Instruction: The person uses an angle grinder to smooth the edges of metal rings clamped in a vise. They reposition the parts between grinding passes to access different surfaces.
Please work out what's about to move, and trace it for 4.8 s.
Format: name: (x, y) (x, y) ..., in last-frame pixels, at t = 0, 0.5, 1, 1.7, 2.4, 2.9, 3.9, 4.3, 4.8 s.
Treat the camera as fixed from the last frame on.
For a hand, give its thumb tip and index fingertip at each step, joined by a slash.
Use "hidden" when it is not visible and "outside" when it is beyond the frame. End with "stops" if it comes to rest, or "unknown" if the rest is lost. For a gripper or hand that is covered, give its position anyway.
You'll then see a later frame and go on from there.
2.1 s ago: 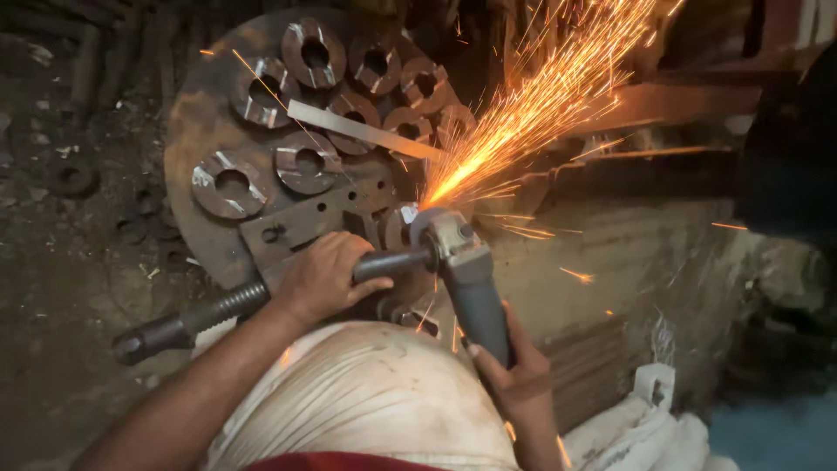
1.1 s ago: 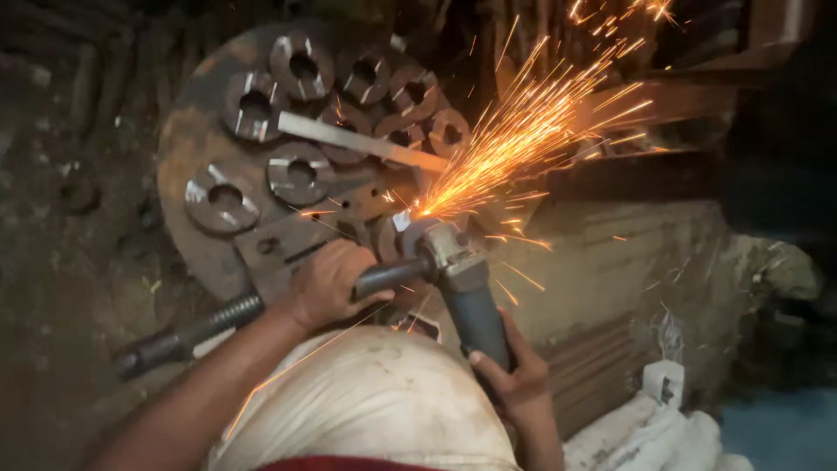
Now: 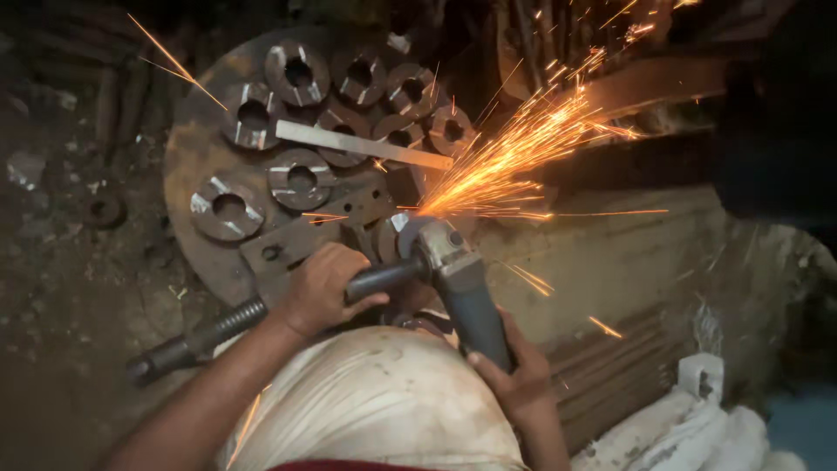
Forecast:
blue-grey angle grinder: (463, 290) (458, 274) (461, 291) (458, 291) (455, 294) (447, 285) (450, 284) (463, 286) (457, 292)
left hand: (385, 298)/(364, 262) (379, 287)/(354, 254) (378, 293)/(355, 260) (372, 287)/(352, 261) (369, 292)/(349, 264) (367, 286)/(347, 266) (371, 285)/(354, 259) (382, 287)/(368, 257) (380, 282)/(367, 251)

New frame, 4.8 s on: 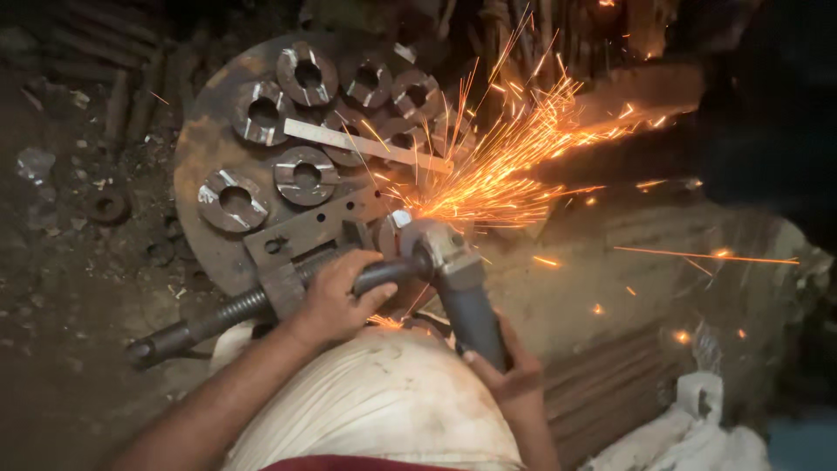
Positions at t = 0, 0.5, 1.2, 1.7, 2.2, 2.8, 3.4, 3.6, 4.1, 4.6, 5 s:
blue-grey angle grinder: (463, 290) (454, 275) (449, 276) (456, 284) (472, 297) (466, 257) (462, 269) (465, 274) (464, 270) (460, 268) (473, 295)
left hand: (389, 280)/(376, 250) (381, 273)/(366, 245) (377, 275)/(362, 247) (378, 281)/(365, 254) (392, 296)/(384, 263) (390, 269)/(372, 249) (390, 280)/(374, 255) (391, 282)/(377, 255) (391, 280)/(377, 256) (393, 280)/(377, 264) (402, 296)/(390, 274)
right hand: (465, 344)/(495, 298) (463, 347)/(494, 301) (461, 346)/(492, 299) (460, 343)/(490, 296) (478, 357)/(514, 316) (483, 315)/(515, 266) (481, 334)/(514, 286) (481, 339)/(515, 293) (483, 341)/(518, 297) (476, 335)/(509, 286) (479, 352)/(514, 311)

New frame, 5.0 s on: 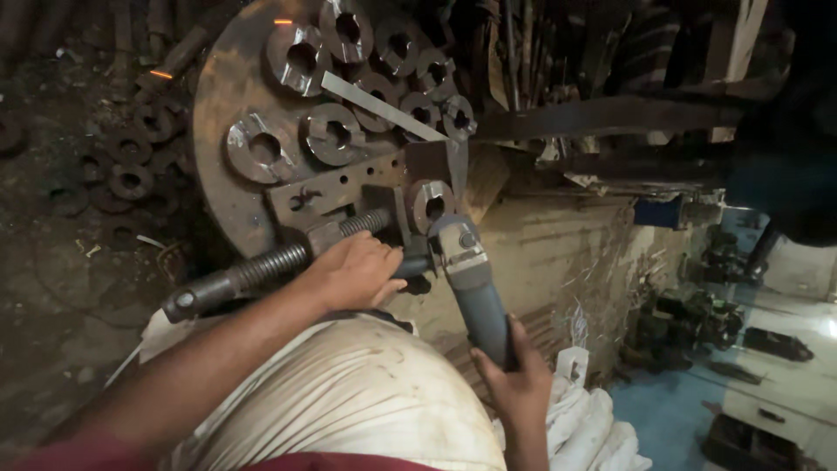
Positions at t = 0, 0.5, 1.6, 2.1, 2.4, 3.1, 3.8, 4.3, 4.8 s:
blue-grey angle grinder: (473, 292) (471, 301) (472, 304) (518, 280) (530, 269) (513, 253) (521, 255) (513, 252) (514, 273)
left hand: (401, 286)/(391, 263) (399, 295)/(382, 275) (402, 299)/(388, 280) (501, 237)/(496, 213) (528, 207)/(521, 187) (514, 196)/(508, 186) (537, 190)/(533, 170) (531, 183)/(526, 165) (530, 211)/(527, 193)
right hand: (474, 345)/(511, 310) (469, 360)/(505, 325) (470, 365)/(506, 334) (532, 336)/(539, 291) (558, 308)/(544, 265) (545, 305)/(531, 269) (550, 302)/(532, 268) (542, 291)/(523, 259) (547, 320)/(527, 289)

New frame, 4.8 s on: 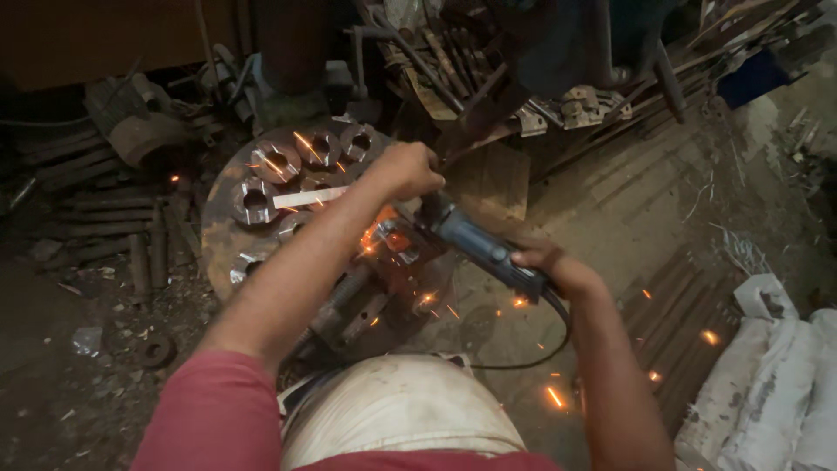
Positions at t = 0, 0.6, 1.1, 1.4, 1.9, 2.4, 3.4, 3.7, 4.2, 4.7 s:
blue-grey angle grinder: (466, 235) (458, 224) (477, 238) (480, 246) (492, 276) (481, 279) (505, 268) (495, 268) (551, 259) (529, 267)
left hand: (440, 183)/(436, 171) (417, 180)/(410, 171) (436, 195)/(430, 187) (441, 202)/(436, 196) (453, 227)/(449, 217) (412, 269)/(410, 253) (466, 316)/(445, 306) (467, 320)/(446, 312) (509, 294)/(486, 274) (351, 259)/(363, 234)
right hand: (513, 256)/(495, 241) (500, 251)/(490, 223) (526, 262)/(511, 238) (526, 272)/(514, 249) (538, 302)/(527, 276) (508, 330)/(512, 283) (568, 303)/(533, 267) (557, 275)/(523, 252) (600, 271)/(547, 278) (569, 298)/(532, 283)

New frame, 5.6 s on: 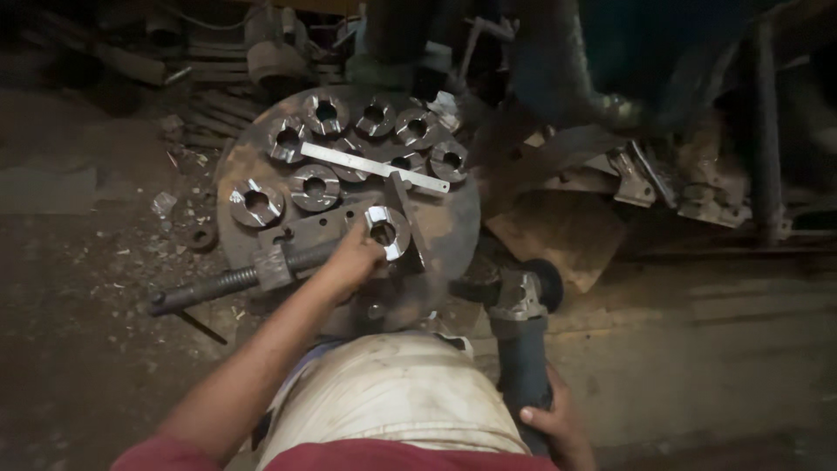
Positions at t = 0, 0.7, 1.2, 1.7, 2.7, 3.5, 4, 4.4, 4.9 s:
blue-grey angle grinder: (521, 345) (544, 338) (546, 320) (545, 317) (483, 321) (435, 272) (430, 272) (430, 273) (442, 304)
left hand: (385, 253)/(366, 214) (390, 292)/(352, 253) (366, 277)/(385, 247) (375, 262)/(392, 246) (432, 367)/(419, 353) (397, 210)/(405, 197) (415, 193)/(421, 188) (421, 203)/(420, 195) (426, 239)/(435, 226)
right hand: (526, 416)/(523, 364) (553, 399)/(540, 356) (561, 375)/(544, 337) (558, 373)/(541, 333) (527, 350)/(516, 334) (482, 330)/(484, 300) (475, 314)/(461, 314) (481, 326)/(470, 320) (486, 371)/(491, 345)

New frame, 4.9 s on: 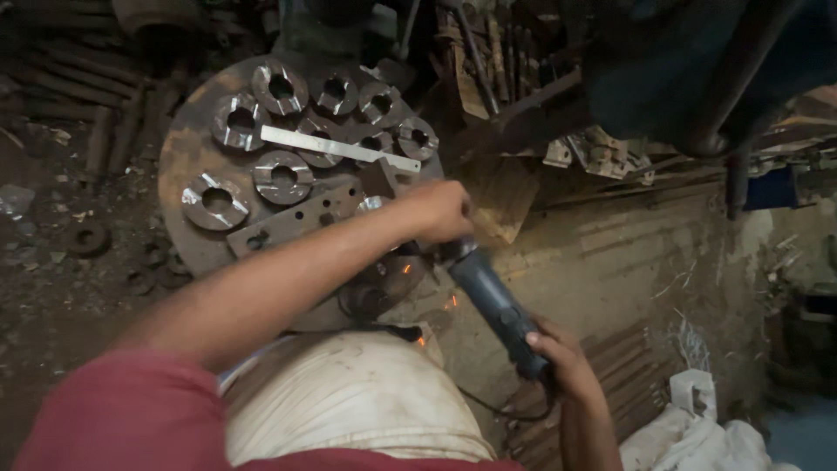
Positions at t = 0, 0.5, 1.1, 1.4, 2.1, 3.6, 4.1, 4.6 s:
blue-grey angle grinder: (481, 284) (469, 281) (481, 317) (490, 319) (592, 308) (494, 233) (460, 209) (461, 218)
left hand: (469, 229)/(467, 214) (413, 266)/(416, 240) (420, 311)/(411, 282) (461, 241)/(445, 215) (525, 300)/(511, 280) (407, 251)/(394, 192) (316, 296)/(287, 258) (339, 271)/(317, 233)
right hand: (531, 333)/(516, 308) (494, 349)/(508, 302) (495, 394)/(514, 349) (557, 393)/(528, 358) (630, 342)/(575, 321) (482, 270)/(497, 245) (447, 242)/(480, 210) (449, 259)/(468, 221)

